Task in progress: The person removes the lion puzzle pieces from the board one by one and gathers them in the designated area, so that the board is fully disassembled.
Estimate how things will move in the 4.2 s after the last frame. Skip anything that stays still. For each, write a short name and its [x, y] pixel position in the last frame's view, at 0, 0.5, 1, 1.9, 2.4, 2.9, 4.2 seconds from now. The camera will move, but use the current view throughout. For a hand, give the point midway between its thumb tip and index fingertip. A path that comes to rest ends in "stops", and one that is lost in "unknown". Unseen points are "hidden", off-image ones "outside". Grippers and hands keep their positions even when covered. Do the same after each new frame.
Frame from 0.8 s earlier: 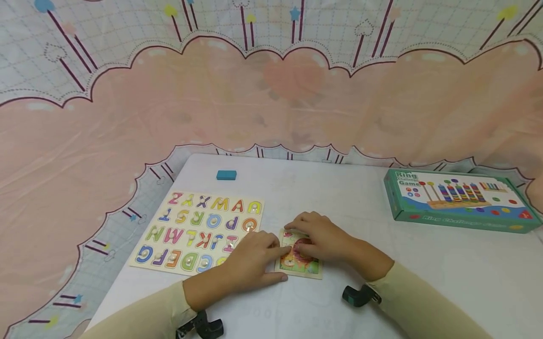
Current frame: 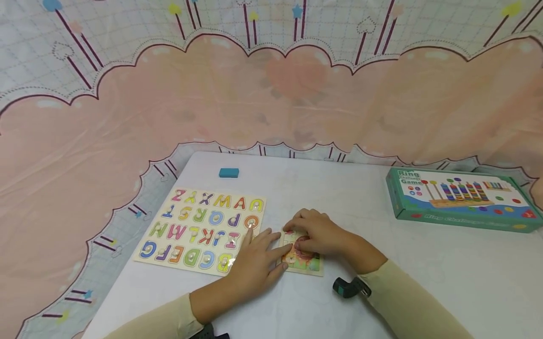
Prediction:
pale corner jigsaw piece with pink mark: [288, 236] [289, 235] [290, 234] [291, 232] [290, 231] [292, 230] [322, 236]
right hand: [284, 238] [284, 238] [285, 236] [285, 235] [283, 232] [282, 229] [313, 230]

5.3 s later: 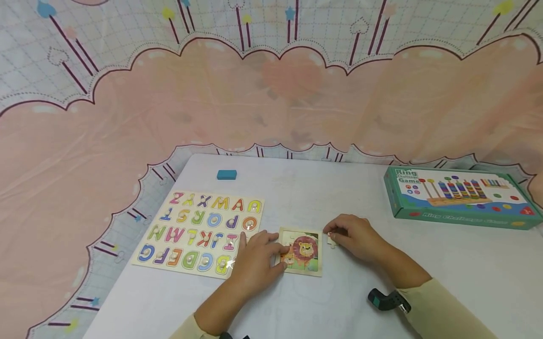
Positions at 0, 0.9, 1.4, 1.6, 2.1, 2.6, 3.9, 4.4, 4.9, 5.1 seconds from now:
left hand: [282, 256] [282, 257] [280, 258] [282, 252] [293, 252] [294, 254] unknown
right hand: [322, 234] [323, 231] [318, 226] [313, 226] [298, 228] [291, 238] stops

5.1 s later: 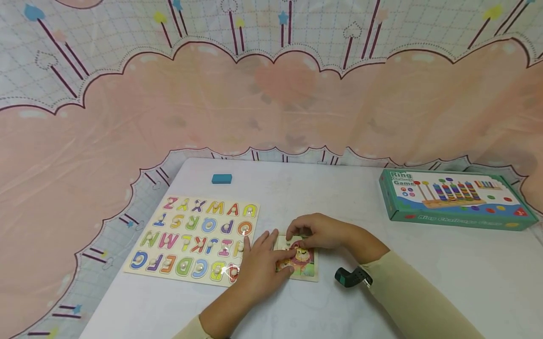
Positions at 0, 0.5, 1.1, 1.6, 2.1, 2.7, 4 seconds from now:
edge jigsaw piece with lion mane top: [297, 240] [298, 240] [312, 241] [329, 238] [341, 242] [345, 244] [346, 244]
right hand: [288, 243] [289, 240] [306, 239] [320, 237] [333, 239] [337, 241] [335, 236]

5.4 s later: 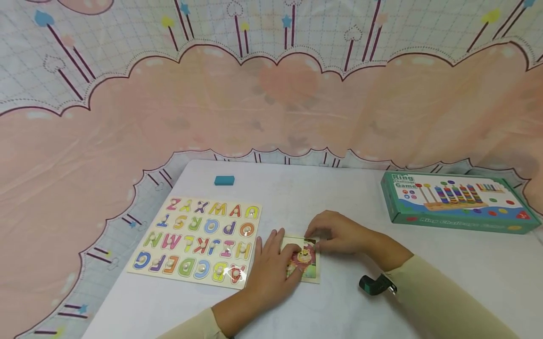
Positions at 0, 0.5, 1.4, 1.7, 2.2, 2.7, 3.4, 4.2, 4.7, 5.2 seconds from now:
corner jigsaw piece with dark foliage: [311, 243] [311, 243] [311, 243] [311, 244] [311, 243] [311, 242] [314, 241] [338, 240] [358, 246] [373, 253]
right hand: [304, 242] [301, 248] [303, 251] [304, 251] [301, 244] [301, 246] [306, 241] [331, 240] [348, 248] [363, 253]

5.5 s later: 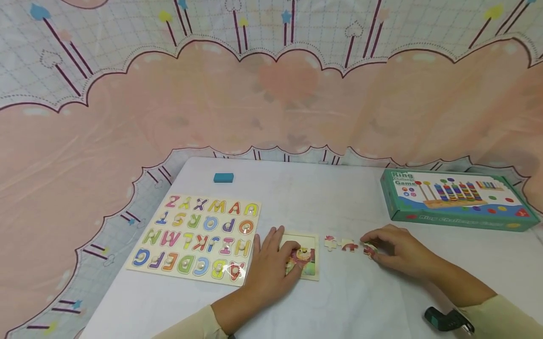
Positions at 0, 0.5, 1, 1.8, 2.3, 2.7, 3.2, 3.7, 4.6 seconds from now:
left hand: [295, 255] [294, 255] [294, 255] [292, 255] [284, 251] [281, 255] stops
right hand: [360, 249] [357, 248] [358, 248] [349, 241] [330, 238] [310, 239] [285, 247] [282, 251] [283, 251]

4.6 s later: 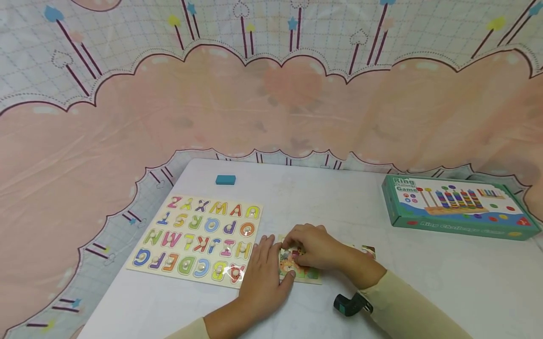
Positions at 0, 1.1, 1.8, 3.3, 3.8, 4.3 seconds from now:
edge jigsaw piece with green leaves: [286, 255] [287, 254] [292, 252] [330, 262] stops
right hand: [283, 254] [281, 253] [289, 248] [325, 259] stops

